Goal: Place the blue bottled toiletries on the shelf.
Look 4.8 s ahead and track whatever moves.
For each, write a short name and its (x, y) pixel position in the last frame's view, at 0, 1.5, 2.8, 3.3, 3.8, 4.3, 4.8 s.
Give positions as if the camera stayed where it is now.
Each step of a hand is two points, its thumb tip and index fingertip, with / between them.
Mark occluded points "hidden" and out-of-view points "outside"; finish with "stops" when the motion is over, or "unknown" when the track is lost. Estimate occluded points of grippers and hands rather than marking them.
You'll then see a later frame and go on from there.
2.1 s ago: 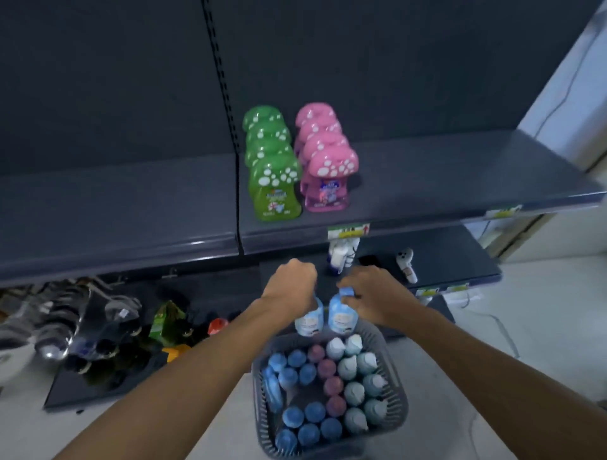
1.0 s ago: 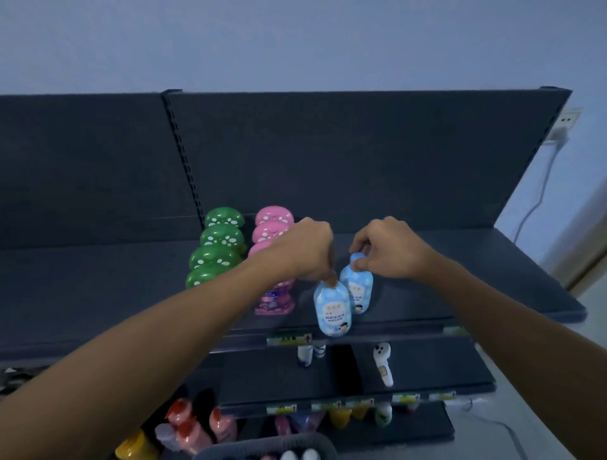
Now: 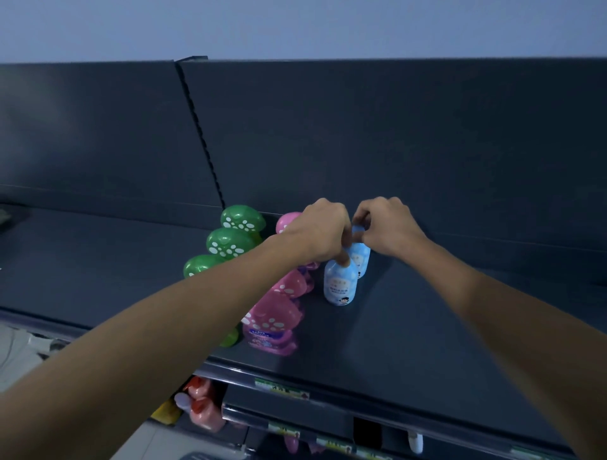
light blue toiletry bottle: (358, 256) (349, 239) stops
left hand: (347, 264)/(346, 245) (301, 252)/(309, 240) outside outside outside outside outside
right hand: (353, 238)/(356, 227) (351, 253)/(346, 243) outside outside outside outside outside

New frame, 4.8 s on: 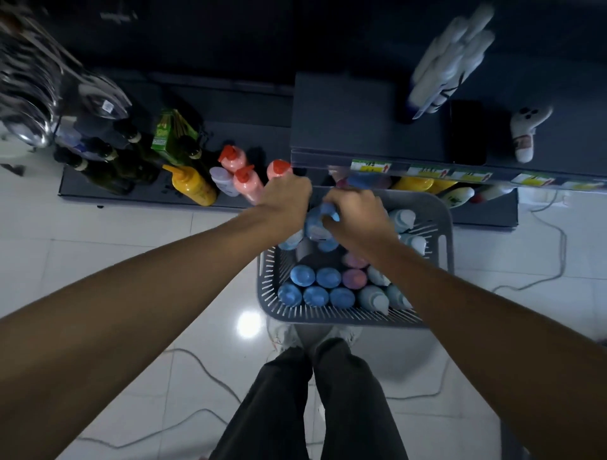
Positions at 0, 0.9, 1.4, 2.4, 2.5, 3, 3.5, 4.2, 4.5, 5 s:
light blue toiletry bottle: (291, 239) (448, 62) outside outside outside outside outside stops
light blue toiletry bottle: (321, 223) outside hidden outside outside outside outside outside stops
left hand: (289, 202)/(294, 199) outside unknown
right hand: (328, 216)/(327, 208) outside unknown

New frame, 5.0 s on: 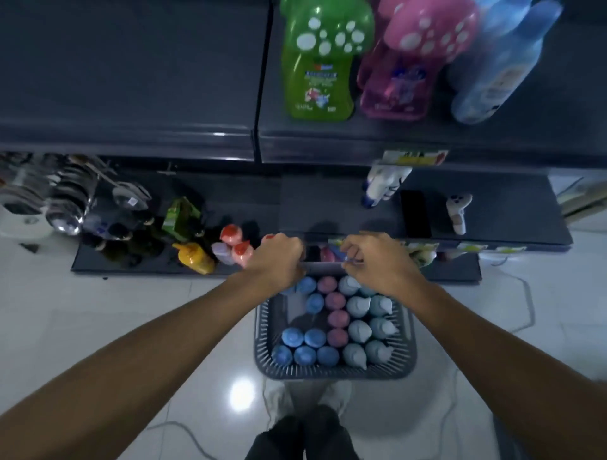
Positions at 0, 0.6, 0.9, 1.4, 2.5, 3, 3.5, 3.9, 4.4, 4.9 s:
light blue toiletry bottle: hidden hidden hidden hidden (401, 235) (565, 142) outside outside outside outside
light blue toiletry bottle: (314, 303) (310, 305) (310, 304) (309, 302) (487, 248) outside outside outside outside outside
left hand: (301, 267)/(298, 258) (283, 282)/(287, 274) (280, 286)/(283, 279) (284, 286)/(287, 285) (425, 203)/(424, 178) outside outside outside outside outside
right hand: (346, 265)/(343, 255) (320, 303)/(309, 297) (320, 299)/(307, 297) (316, 301)/(315, 292) (526, 210)/(520, 188) outside outside outside outside outside

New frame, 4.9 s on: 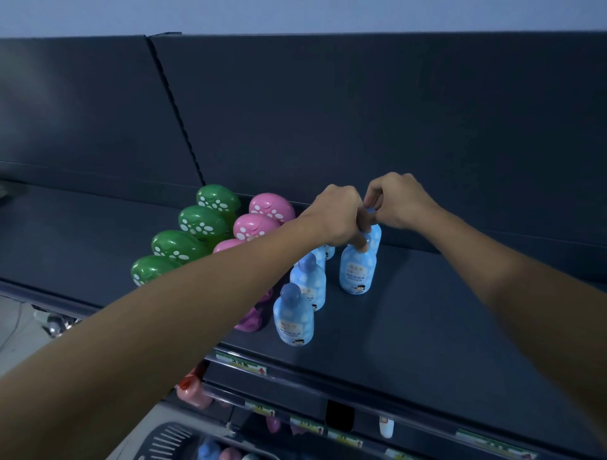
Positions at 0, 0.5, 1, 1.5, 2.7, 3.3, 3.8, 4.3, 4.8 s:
light blue toiletry bottle: (373, 236) (370, 235) (358, 230) stops
light blue toiletry bottle: hidden hidden hidden hidden hidden hidden outside (153, 453) (175, 434)
light blue toiletry bottle: outside outside outside outside outside outside outside outside (219, 459)
left hand: (364, 248)/(365, 232) (366, 252)/(361, 232) (303, 217)/(303, 213) (145, 294)/(158, 288) outside outside outside (137, 458)/(148, 423) (153, 432)/(165, 401)
right hand: (365, 220)/(368, 210) (362, 223)/(365, 210) (345, 218)/(347, 208) (202, 308)/(204, 296) outside outside outside (177, 456)/(190, 438) outside/(207, 444)

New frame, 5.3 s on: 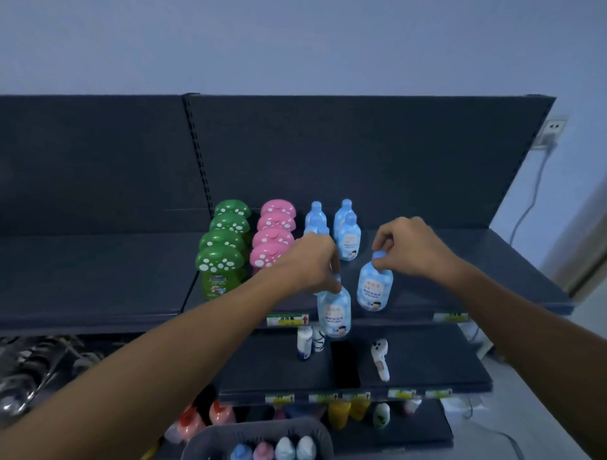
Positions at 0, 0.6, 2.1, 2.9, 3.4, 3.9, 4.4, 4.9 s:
light blue toiletry bottle: (334, 312) (353, 277) (356, 272) stops
light blue toiletry bottle: (375, 285) (366, 251) (355, 244) stops
left hand: (335, 285)/(335, 272) (359, 254)/(356, 246) (323, 229)/(321, 224) (208, 371)/(210, 365) outside outside outside outside
right hand: (380, 264)/(377, 256) (365, 234)/(364, 228) (353, 220)/(350, 216) (237, 359)/(241, 347) outside outside outside outside

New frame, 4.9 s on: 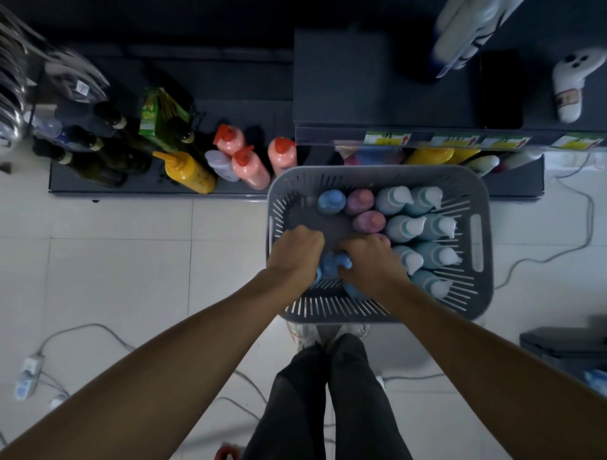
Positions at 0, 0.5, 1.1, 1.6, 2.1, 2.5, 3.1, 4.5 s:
light blue toiletry bottle: (316, 276) (333, 247) hidden hidden hidden hidden hidden hidden
light blue toiletry bottle: (335, 264) (384, 229) hidden hidden hidden hidden hidden hidden
left hand: (303, 262)/(305, 250) (337, 230)/(338, 190) unknown
right hand: (342, 265)/(344, 260) (398, 212)/(388, 202) unknown

